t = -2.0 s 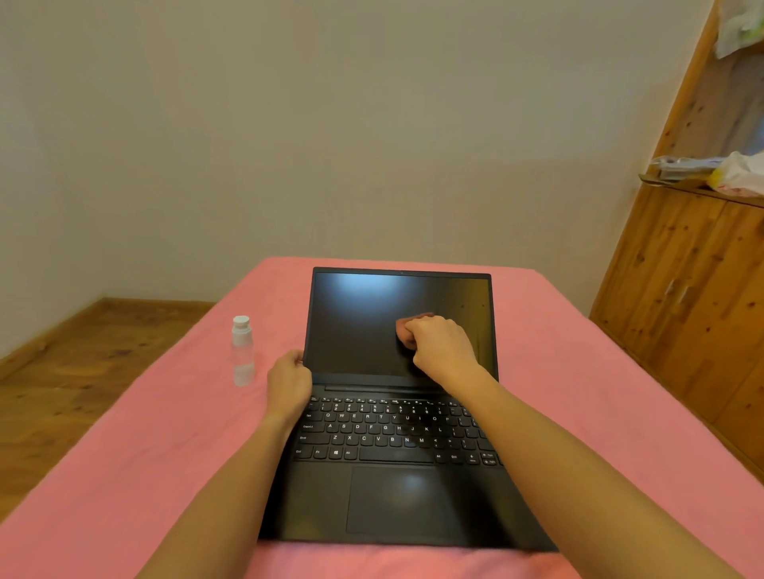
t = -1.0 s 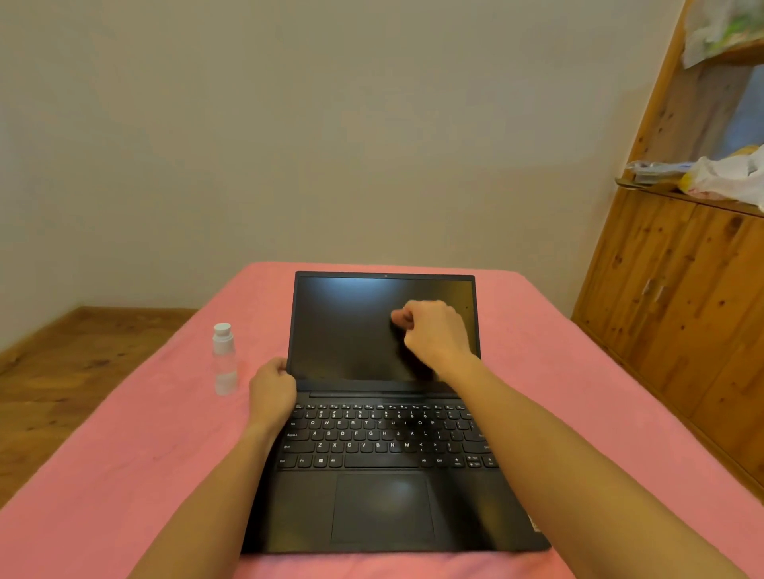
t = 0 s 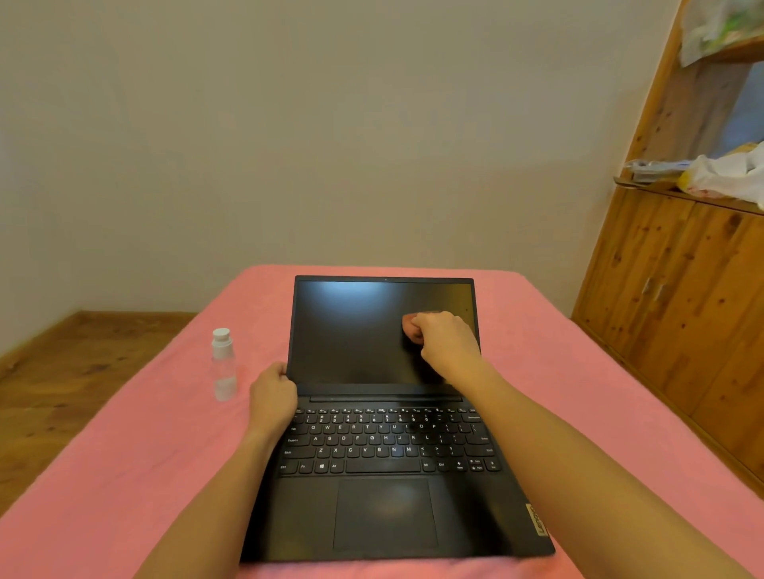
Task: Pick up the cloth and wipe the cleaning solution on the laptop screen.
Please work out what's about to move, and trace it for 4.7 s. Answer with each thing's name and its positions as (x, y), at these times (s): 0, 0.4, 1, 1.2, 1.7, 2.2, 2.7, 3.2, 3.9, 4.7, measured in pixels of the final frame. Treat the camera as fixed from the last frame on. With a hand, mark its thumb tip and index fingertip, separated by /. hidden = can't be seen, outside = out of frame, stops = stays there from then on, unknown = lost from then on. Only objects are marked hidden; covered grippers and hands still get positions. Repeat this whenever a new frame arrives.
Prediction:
reddish-brown cloth: (412, 326) (411, 358) (407, 382) (407, 374) (419, 275) (424, 308) (429, 350) (432, 386) (449, 379) (448, 282)
right hand: (444, 346)/(427, 344) (433, 375)/(426, 379) (423, 385)/(419, 397) (423, 375)/(408, 379) (441, 289)/(423, 287) (454, 324)/(436, 322) (462, 376)/(448, 364) (462, 400)/(456, 394) (456, 378)/(455, 383) (480, 304)/(459, 296)

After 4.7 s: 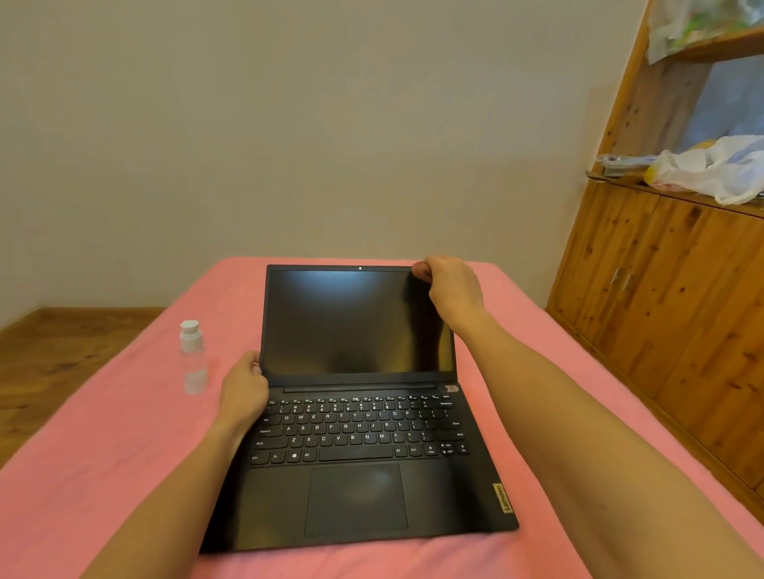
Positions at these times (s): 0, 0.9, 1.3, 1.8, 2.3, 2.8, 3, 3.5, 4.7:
reddish-brown cloth: (420, 271) (423, 336) (425, 367) (431, 297) (433, 285) (438, 326) (438, 342) (439, 375) (413, 327)
right hand: (452, 293)/(431, 285) (454, 367)/(440, 349) (450, 382)/(441, 381) (457, 316)/(442, 311) (462, 313)/(447, 300) (473, 356)/(452, 340) (471, 370)/(452, 358) (458, 381)/(455, 385) (444, 351)/(428, 345)

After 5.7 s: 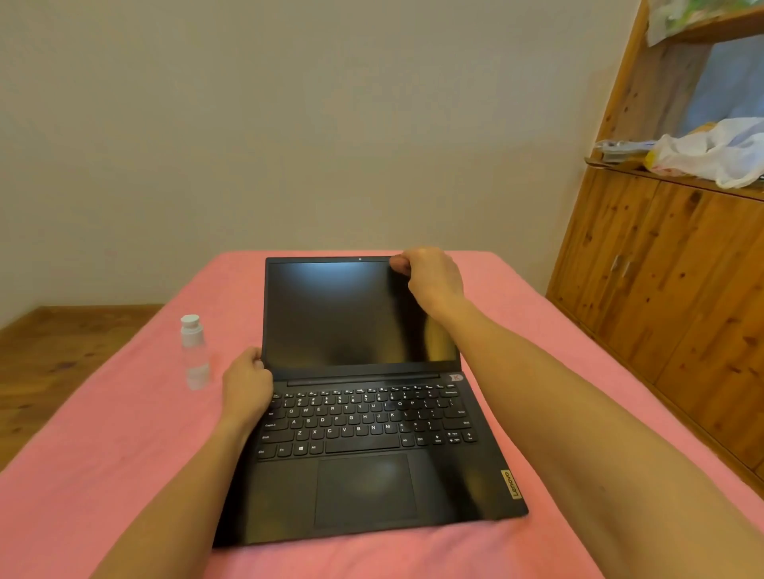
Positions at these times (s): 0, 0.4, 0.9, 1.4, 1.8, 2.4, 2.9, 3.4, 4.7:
reddish-brown cloth: (399, 264) (397, 285) (401, 342) (400, 366) (378, 272) (374, 294) (379, 344) (376, 351) (361, 335)
right hand: (433, 288)/(416, 276) (434, 306)/(417, 297) (430, 362)/(422, 363) (422, 368)/(418, 379) (413, 290)/(397, 288) (412, 311)/(392, 308) (402, 361)/(393, 366) (387, 353)/(378, 355) (390, 351)/(375, 356)

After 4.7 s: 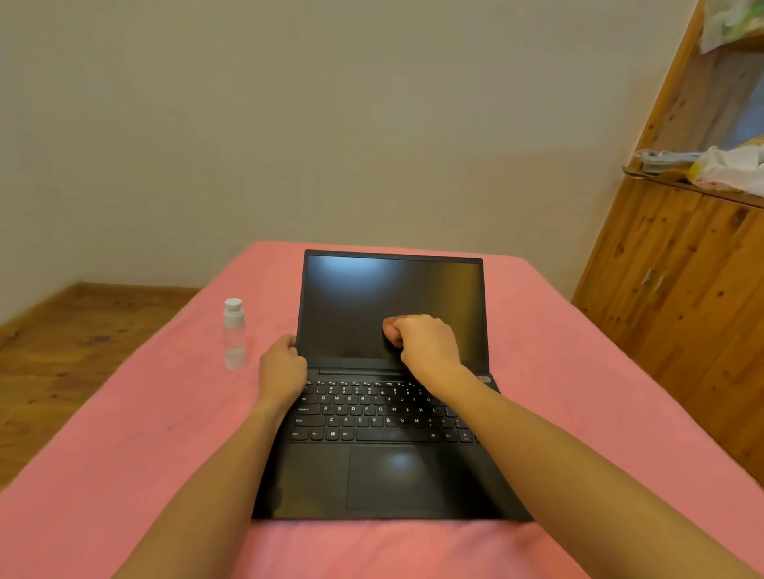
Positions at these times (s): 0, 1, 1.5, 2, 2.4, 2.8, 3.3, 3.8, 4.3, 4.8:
reddish-brown cloth: (393, 330) (387, 280) (380, 268) (375, 319) (369, 360) (360, 312) (360, 269) (362, 330) (356, 343) (348, 259)
right hand: (420, 347)/(406, 351) (418, 300)/(396, 297) (406, 279)/(392, 283) (402, 338)/(386, 342) (389, 370)/(383, 376) (377, 321)/(362, 323) (394, 288)/(372, 285) (389, 342)/(370, 346) (360, 347)/(357, 351) (374, 270)/(357, 277)

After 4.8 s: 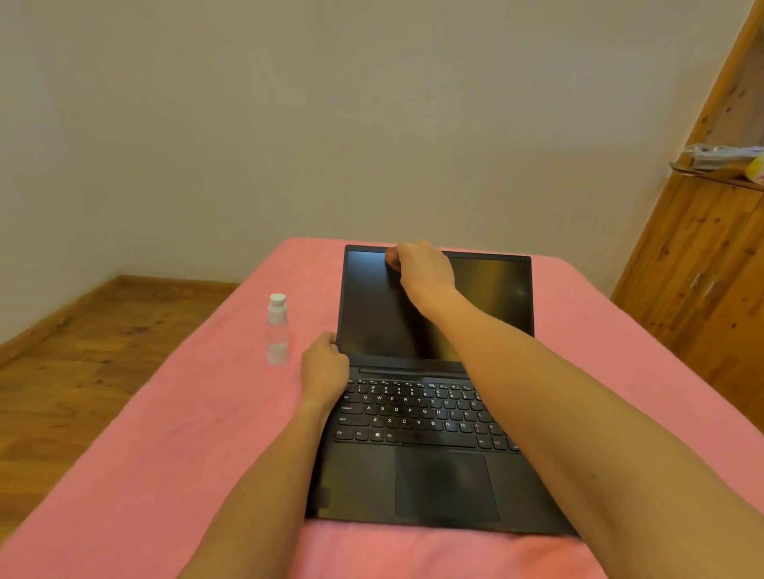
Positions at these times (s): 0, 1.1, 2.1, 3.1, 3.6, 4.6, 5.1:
reddish-brown cloth: (393, 257) (390, 352) (383, 290) (370, 275) (366, 268) (357, 344) (345, 255)
right hand: (418, 269)/(401, 275) (398, 355)/(396, 361) (411, 301)/(391, 304) (396, 288)/(375, 291) (390, 273)/(374, 280) (360, 347)/(361, 350) (363, 258)/(352, 263)

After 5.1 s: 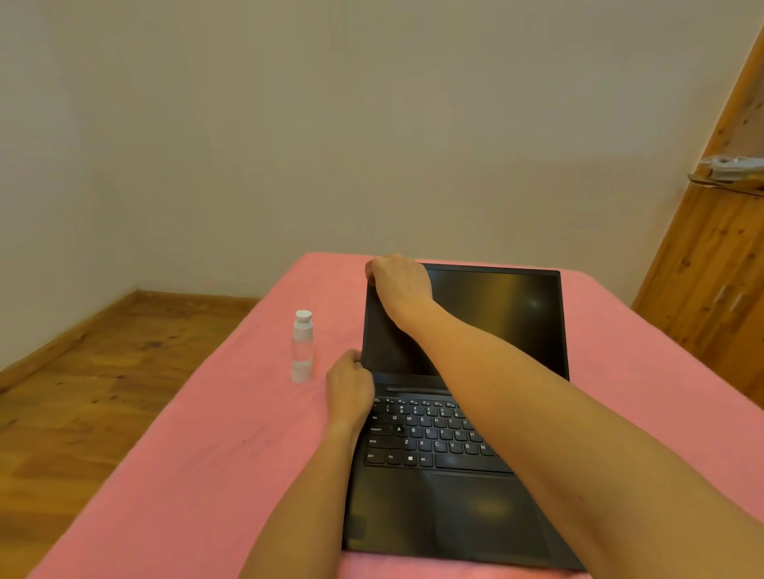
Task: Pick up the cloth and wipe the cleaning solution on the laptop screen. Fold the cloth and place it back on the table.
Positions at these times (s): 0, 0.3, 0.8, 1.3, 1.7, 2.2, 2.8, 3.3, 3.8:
reddish-brown cloth: (371, 271) (370, 290) (362, 352) (360, 367) (392, 363) (455, 307) (449, 319) (319, 384) (283, 424)
left hand: (353, 375)/(369, 370) (352, 371)/(366, 369) (340, 348)/(375, 360) (347, 354)/(371, 357) (371, 329)/(378, 332) (470, 328)/(458, 297) (402, 286)/(420, 283) (278, 352)/(269, 359) (254, 390)/(237, 381)
right hand: (389, 273)/(378, 279) (392, 299)/(379, 300) (378, 355)/(371, 355) (371, 375)/(366, 373) (392, 355)/(373, 346) (466, 286)/(450, 294) (493, 313)/(480, 320) (359, 386)/(364, 382) (313, 404)/(320, 384)

